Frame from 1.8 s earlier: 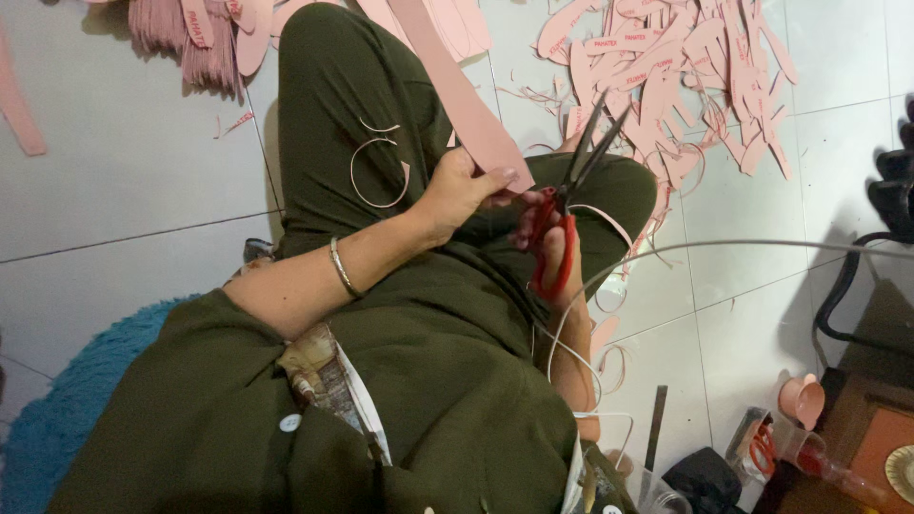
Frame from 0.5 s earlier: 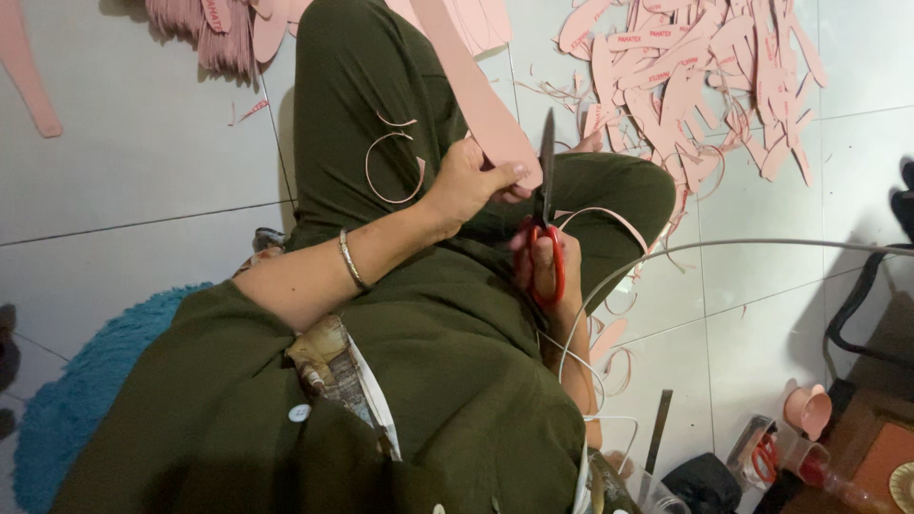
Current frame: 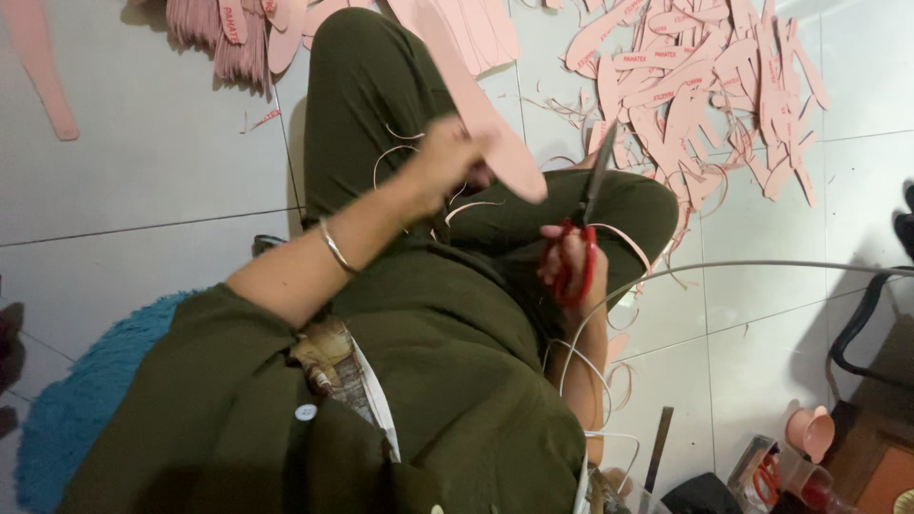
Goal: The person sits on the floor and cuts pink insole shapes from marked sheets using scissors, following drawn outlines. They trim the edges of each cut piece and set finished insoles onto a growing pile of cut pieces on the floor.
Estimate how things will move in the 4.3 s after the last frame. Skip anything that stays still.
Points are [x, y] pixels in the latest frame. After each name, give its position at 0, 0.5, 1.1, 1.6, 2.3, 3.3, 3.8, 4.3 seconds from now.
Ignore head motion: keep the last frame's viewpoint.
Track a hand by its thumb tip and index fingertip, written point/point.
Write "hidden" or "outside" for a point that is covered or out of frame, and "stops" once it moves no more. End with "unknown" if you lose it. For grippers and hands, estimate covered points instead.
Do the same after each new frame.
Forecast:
red-handled scissors: [583, 218] [629, 228] [619, 223] [633, 218] [712, 298] [570, 293] [563, 295] [560, 267]
pink sheet with drawn insole outlines: [478, 31] [478, 31] hidden hidden [737, 152] [614, 177] [589, 147] [661, 170]
left hand: [507, 117]/[514, 128] [511, 73]/[532, 42] unknown
right hand: [569, 232]/[549, 229] [615, 221]/[586, 213] [615, 211]/[583, 202] [646, 208]/[607, 173] [663, 250]/[692, 256] [600, 328]/[543, 302] [597, 327]/[530, 313] [562, 313]/[525, 259]

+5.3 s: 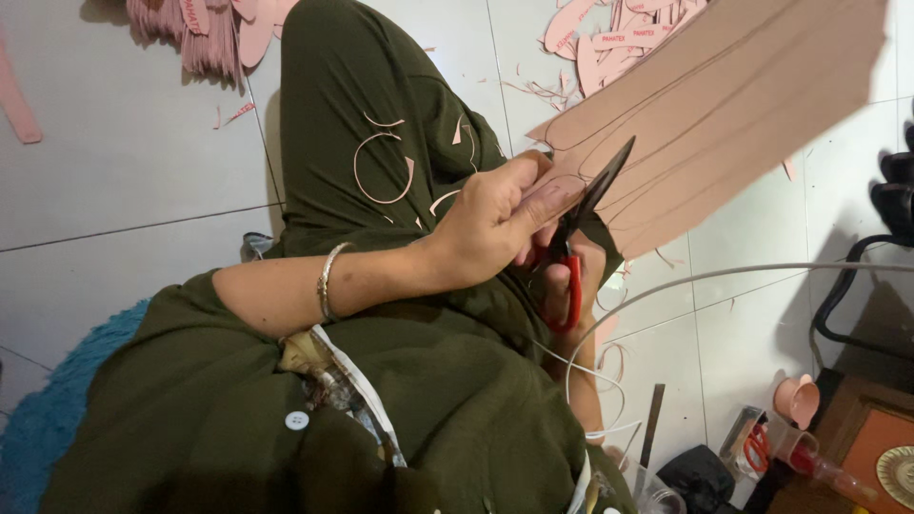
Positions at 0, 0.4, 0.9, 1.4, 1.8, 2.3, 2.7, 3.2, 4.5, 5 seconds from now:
red-handled scissors: [566, 233] [574, 237] [528, 224] [561, 268] [563, 272] [588, 269] [594, 199] [649, 183] [626, 193] [605, 197]
pink sheet with drawn insole outlines: [707, 114] [741, 196] [637, 99] [523, 137] [526, 151] [515, 134] [486, 198] [558, 189] [534, 216] [513, 218]
left hand: [569, 192]/[562, 205] [556, 201]/[554, 213] [514, 113]/[507, 131] [512, 141]/[489, 156] [524, 158]/[498, 171] [506, 137]/[477, 135] [528, 231]/[521, 232] outside/[516, 499] [536, 208]/[529, 181] [532, 186]/[531, 198]
right hand: [561, 276]/[539, 243] [569, 288]/[546, 259] [554, 245]/[492, 243] [605, 299]/[539, 292] [625, 302]/[530, 306] [640, 313]/[562, 301] [575, 236]/[576, 214] [604, 196]/[611, 203] [585, 208]/[592, 211] [565, 212]/[570, 207]

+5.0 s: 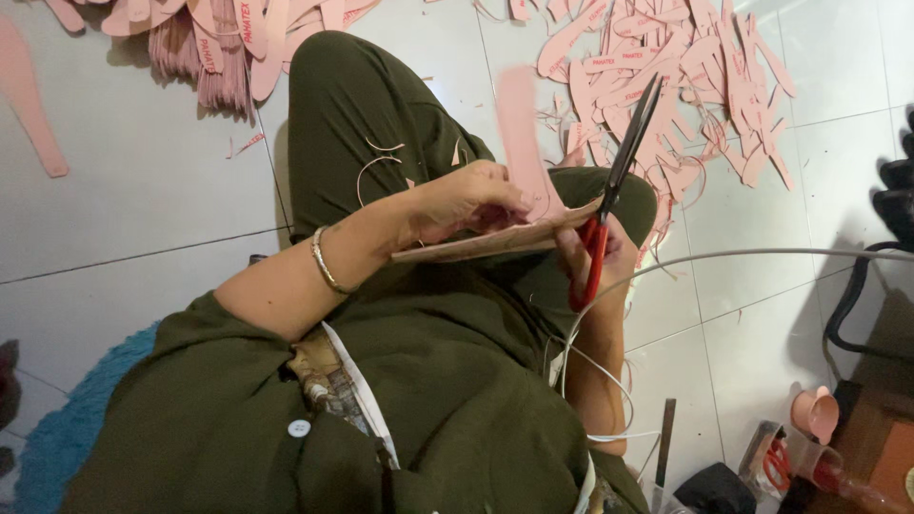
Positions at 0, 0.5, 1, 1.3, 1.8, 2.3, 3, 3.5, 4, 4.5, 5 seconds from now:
red-handled scissors: [604, 211] [648, 217] [547, 251] [548, 252] [542, 253] [539, 258] [532, 247] [528, 251] [520, 249] [521, 239] [529, 222]
pink sheet with drawn insole outlines: [514, 234] [529, 140] [525, 143] [523, 144] [520, 147] [519, 148] [523, 154] [536, 150] [542, 145] [551, 148] [575, 120]
left hand: [531, 202]/[531, 214] [524, 134]/[536, 126] [501, 121]/[515, 126] [501, 124]/[516, 129] [502, 131]/[513, 126] [495, 127]/[500, 119] [499, 160]/[506, 133] [494, 160]/[500, 138] [492, 157]/[495, 138] [507, 147]/[505, 128] [514, 159]/[517, 145]
right hand: [565, 227]/[570, 223] [631, 239]/[592, 204] [599, 289]/[510, 283] [617, 278]/[511, 291] [607, 277]/[510, 298] [590, 274]/[508, 302] [611, 281]/[496, 288] [602, 290]/[495, 290] [590, 289]/[478, 280] [580, 273]/[473, 260] [579, 253]/[480, 237]

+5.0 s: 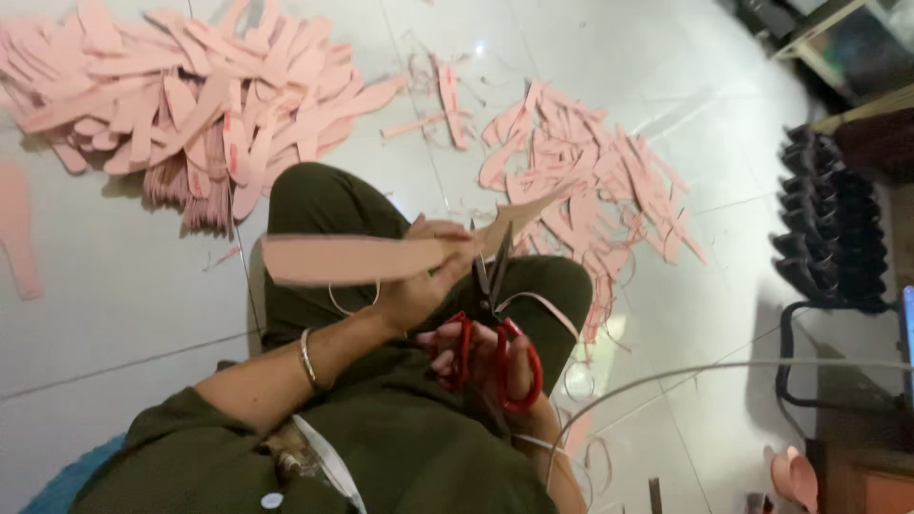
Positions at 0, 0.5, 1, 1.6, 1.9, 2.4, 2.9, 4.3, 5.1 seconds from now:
red-handled scissors: [487, 310] [489, 327] [599, 342] [621, 332] [622, 338] [633, 340] [605, 339] [514, 355] [525, 361]
pink sheet with drawn insole outlines: [514, 221] [561, 257] [436, 193] [499, 275] [506, 289] [534, 265] [528, 229] [553, 219] [562, 225]
left hand: [468, 256]/[469, 244] [469, 253]/[463, 244] [421, 176]/[412, 152] [468, 187]/[479, 174] [484, 215]/[486, 192] [467, 210]/[456, 176] [470, 321]/[483, 296] [497, 308]/[497, 282] [496, 295]/[498, 295]
right hand: [535, 334]/[445, 328] [511, 378]/[461, 320] [583, 334]/[560, 329] [582, 328]/[588, 304] [582, 334]/[586, 318] [604, 323]/[602, 306] [575, 317]/[575, 300] [506, 377]/[493, 355] [504, 390]/[510, 387]

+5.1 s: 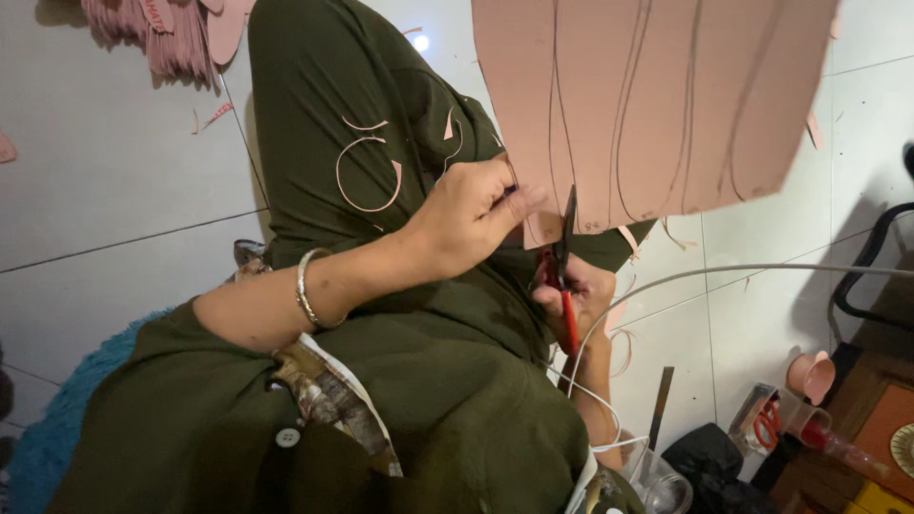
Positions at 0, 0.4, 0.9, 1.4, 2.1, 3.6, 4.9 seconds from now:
pink sheet with drawn insole outlines: [650, 100] [653, 105] [622, 101] [642, 105] [664, 131] [635, 109] [578, 149]
left hand: [541, 190]/[544, 189] [540, 208]/[528, 217] [530, 178]/[534, 173] [536, 191]/[535, 200] [540, 210]/[533, 232] [527, 164]/[517, 165] [513, 180]/[512, 198]
right hand: [535, 288]/[541, 279] [532, 284]/[530, 283] [536, 286]/[528, 272] [534, 276]/[542, 285] [522, 264]/[524, 264] [583, 297]/[534, 290] [541, 291]/[521, 286]

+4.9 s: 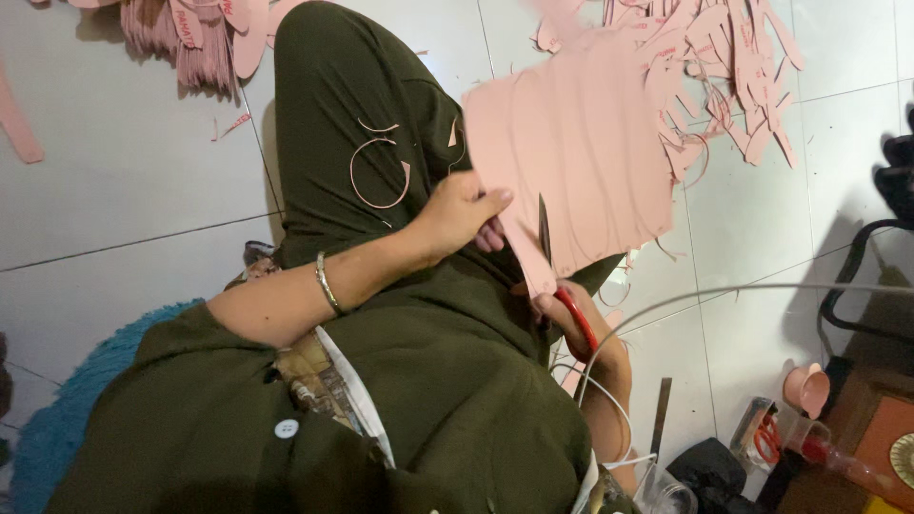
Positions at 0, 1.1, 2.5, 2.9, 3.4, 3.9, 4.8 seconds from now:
red-handled scissors: [551, 271] [553, 287] [550, 254] [547, 250] [533, 227] [557, 257] [537, 236]
pink sheet with drawn insole outlines: [574, 160] [602, 166] [606, 174] [604, 176] [586, 152] [493, 44] [606, 154]
left hand: [513, 189]/[512, 206] [523, 209]/[512, 220] [526, 208]/[531, 214] [522, 210]/[523, 220] [506, 165]/[513, 168] [404, 19]/[405, 40] [525, 160]/[521, 161]
right hand: [541, 297]/[520, 296] [528, 302]/[518, 289] [544, 266]/[542, 247] [543, 260]/[525, 254] [517, 274]/[501, 251] [565, 281]/[525, 274] [568, 276]/[506, 256]

